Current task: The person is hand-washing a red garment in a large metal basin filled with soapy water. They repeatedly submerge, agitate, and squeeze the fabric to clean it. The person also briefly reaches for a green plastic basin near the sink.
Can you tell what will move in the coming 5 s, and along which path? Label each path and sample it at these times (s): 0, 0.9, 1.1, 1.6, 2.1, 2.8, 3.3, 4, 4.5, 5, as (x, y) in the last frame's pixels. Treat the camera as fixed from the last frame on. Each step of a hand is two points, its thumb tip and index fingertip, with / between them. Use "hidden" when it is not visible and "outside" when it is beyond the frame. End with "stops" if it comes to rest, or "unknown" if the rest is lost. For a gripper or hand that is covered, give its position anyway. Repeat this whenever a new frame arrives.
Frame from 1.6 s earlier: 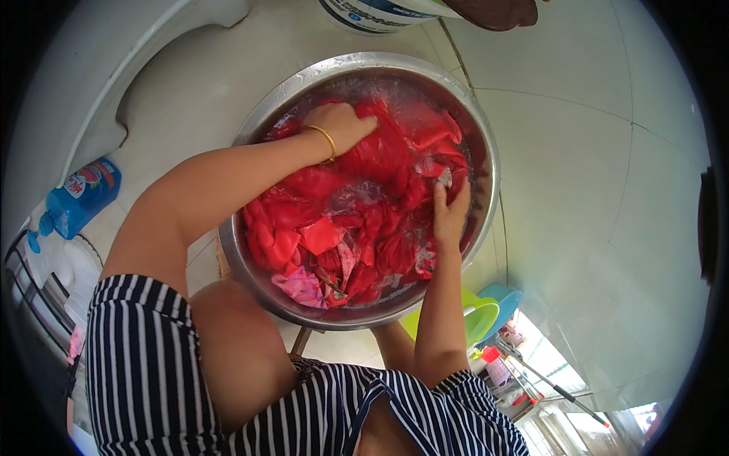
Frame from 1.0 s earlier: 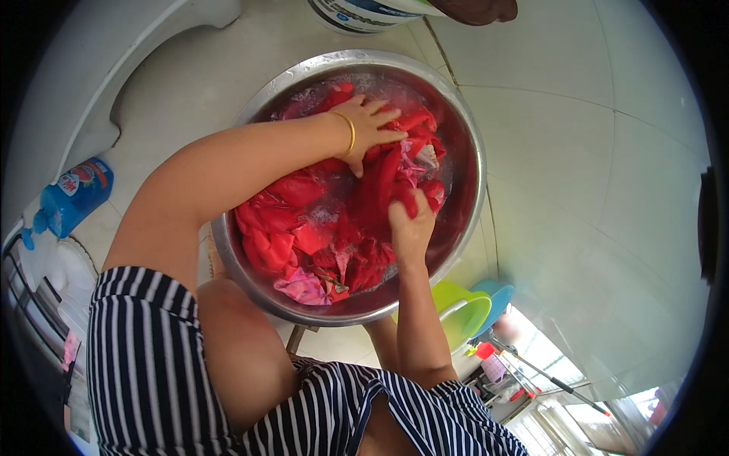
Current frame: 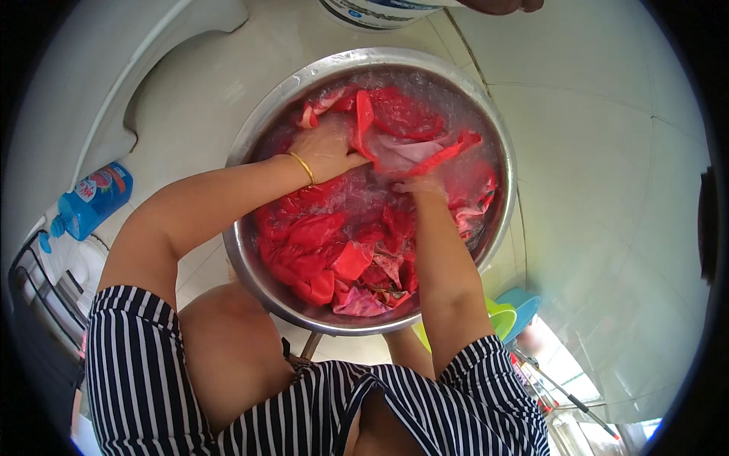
red floral garment: (362, 207) (363, 197) (352, 209) (356, 207) (360, 208) (354, 203) (352, 206) (348, 206) (346, 212) (352, 209)
left hand: (366, 158)/(356, 133) (342, 167)/(337, 152) (342, 150)/(342, 142) (377, 153)/(356, 149) (323, 196)/(325, 184) (332, 164)/(333, 137) (354, 175)/(378, 129) (338, 173)/(358, 145) (370, 151)/(372, 131) (396, 153)/(398, 149)
right hand: (375, 160)/(383, 151) (346, 195)/(355, 167) (345, 173)/(353, 160) (421, 201)/(418, 186) (346, 211)/(345, 174) (418, 156)/(426, 141) (401, 181)/(407, 179) (387, 184)/(402, 150) (393, 154)/(406, 154) (377, 213)/(390, 185)

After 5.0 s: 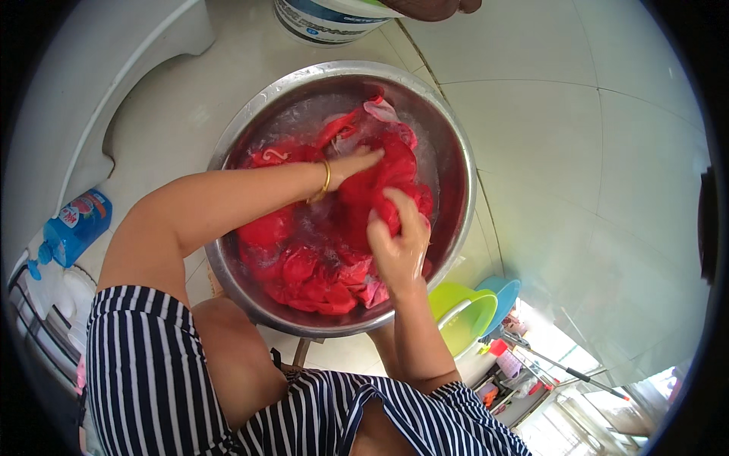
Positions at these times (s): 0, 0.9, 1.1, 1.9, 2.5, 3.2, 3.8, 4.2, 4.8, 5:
red floral garment: (347, 217) (339, 221) (337, 220) (349, 204) (357, 214) (375, 222) (401, 222) (375, 211) stops
left hand: (383, 159)/(381, 156) (348, 165)/(344, 150) (367, 132)/(349, 129) (365, 218)/(379, 205) (347, 195)/(364, 154) (413, 158)/(423, 130) (371, 245)/(396, 211) (372, 186)/(390, 154) (363, 129)/(339, 121) (330, 145)/(315, 127)
right hand: (377, 218)/(388, 190) (365, 171)/(376, 162) (387, 157)/(395, 159) (390, 237)/(411, 193) (377, 180)/(397, 147) (433, 167)/(433, 161) (412, 234)/(412, 204) (403, 203)/(406, 172) (429, 178)/(433, 154) (436, 194)/(463, 166)

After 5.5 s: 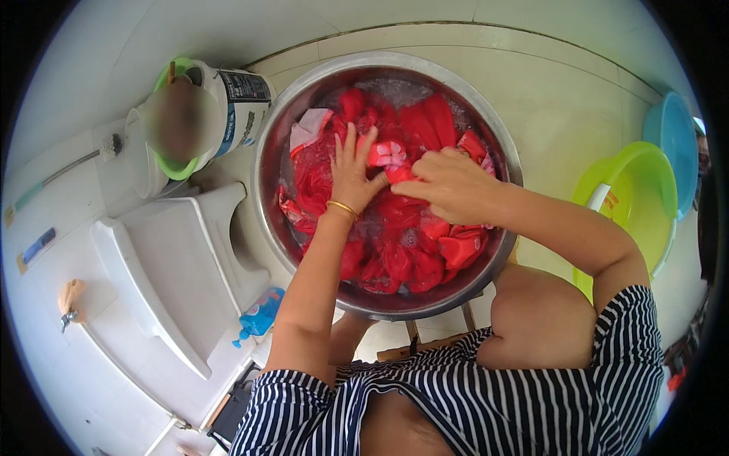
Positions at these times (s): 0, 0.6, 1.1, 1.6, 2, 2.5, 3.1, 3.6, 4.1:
left hand: (395, 177)/(372, 128) (384, 154)/(366, 152) (362, 150)/(353, 157) (373, 198)/(357, 156) (370, 153)/(358, 140) (340, 125)/(342, 124) (386, 222)/(374, 177) (367, 161)/(359, 155) (312, 166)/(326, 161)
right hand: (429, 200)/(402, 185) (411, 157)/(380, 142) (365, 116)/(374, 106) (409, 206)/(397, 182) (390, 177)/(382, 157) (362, 117)/(378, 134) (406, 203)/(391, 181) (378, 143)/(379, 137) (413, 146)/(402, 99)

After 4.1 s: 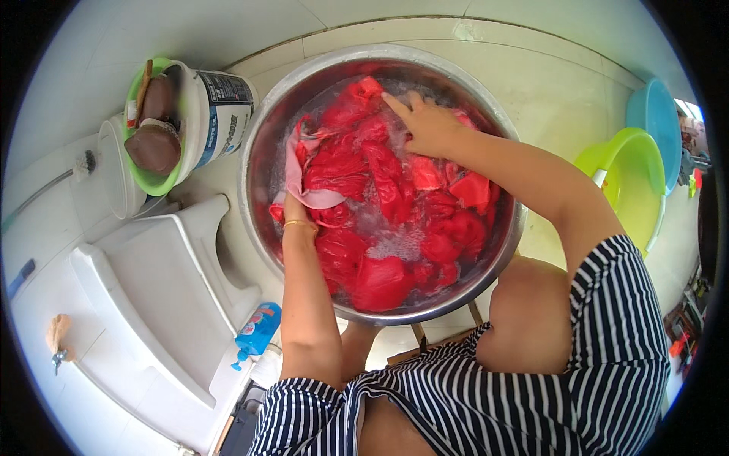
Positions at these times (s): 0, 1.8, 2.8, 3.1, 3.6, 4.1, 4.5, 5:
red floral garment: (378, 192) (381, 190) (384, 195) (382, 187) (371, 187) (385, 200) (378, 196) (362, 196)
left hand: (297, 173)/(312, 167) (369, 209)/(349, 207) (356, 165)/(349, 154) (360, 144)/(352, 133) (414, 242)/(395, 203) (384, 154)/(364, 152) (370, 132)/(361, 129) (426, 186)/(415, 205)
right hand: (404, 146)/(391, 98) (360, 135)/(356, 127) (378, 182)/(377, 177) (379, 115)/(377, 131) (420, 204)/(398, 170) (407, 155)/(400, 146) (411, 132)/(412, 130) (374, 150)/(360, 135)

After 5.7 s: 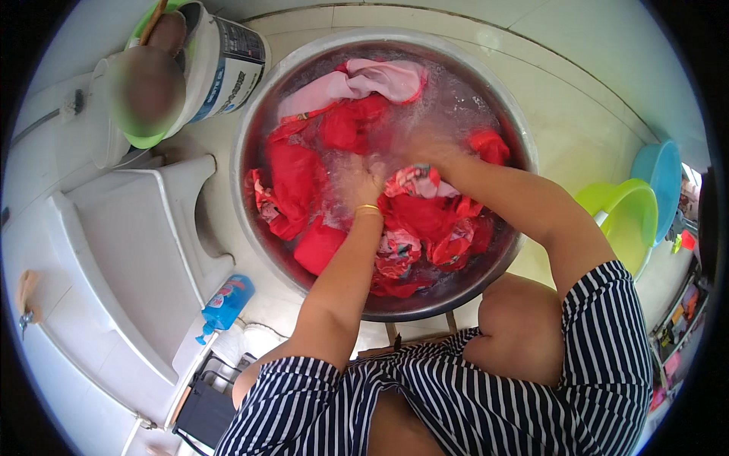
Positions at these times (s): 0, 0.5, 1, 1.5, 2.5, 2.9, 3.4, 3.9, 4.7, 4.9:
red floral garment: (370, 182) (380, 175) (388, 190) (380, 186) (380, 187) (371, 188) (369, 185) (369, 193) (373, 184) (376, 184)
left hand: (380, 165)/(357, 150) (358, 130)/(343, 123) (436, 258)/(415, 261) (414, 179)/(386, 149) (396, 189)/(401, 183) (399, 222)/(384, 182) (382, 157)/(368, 149) (375, 171)/(392, 164) (396, 167)/(364, 146) (383, 155)/(361, 153)
right hand: (401, 162)/(398, 147) (389, 130)/(387, 134) (401, 155)/(387, 115) (434, 182)/(413, 154) (383, 225)/(403, 212) (410, 191)/(388, 150) (394, 131)/(396, 125) (384, 223)/(399, 206) (407, 174)/(412, 159) (396, 154)/(399, 146)

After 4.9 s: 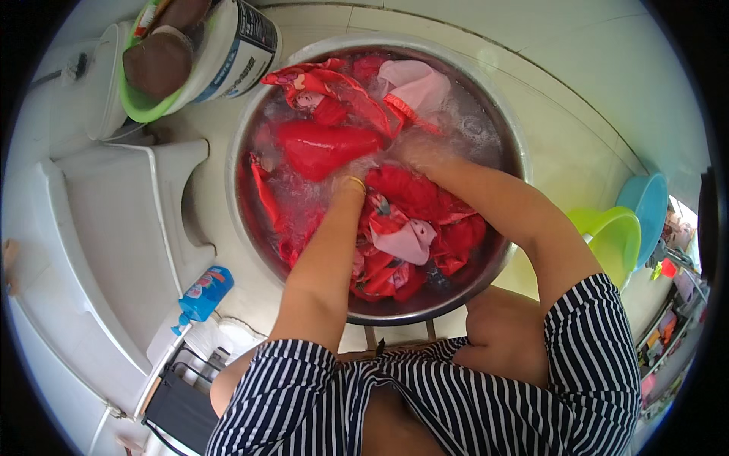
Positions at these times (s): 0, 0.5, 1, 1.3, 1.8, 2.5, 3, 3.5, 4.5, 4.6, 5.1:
red floral garment: (367, 188) (377, 188) (366, 202) (373, 194) (378, 191) (374, 184) (362, 185) (359, 155) (330, 314) (310, 313) (283, 294)
green plastic basin with white handles: (599, 246) (599, 246) (599, 246) (599, 246) (599, 246) (599, 246) (599, 246) (581, 218) hidden (24, 260) (66, 231)
left hand: (377, 159)/(354, 156) (398, 196)/(385, 183) (341, 198)/(320, 173) (381, 151)/(354, 124) (359, 137)/(352, 124) (359, 200)/(344, 189) (341, 189)/(330, 172) (345, 221)/(342, 208) (350, 338)/(361, 304) (339, 339)/(348, 304) (263, 294)/(263, 260)
right hand: (391, 160)/(393, 152) (424, 181)/(417, 185) (397, 188)/(379, 166) (415, 155)/(411, 138) (383, 139)/(384, 122) (398, 234)/(382, 199) (383, 194)/(379, 183) (573, 285)/(571, 277) unknown

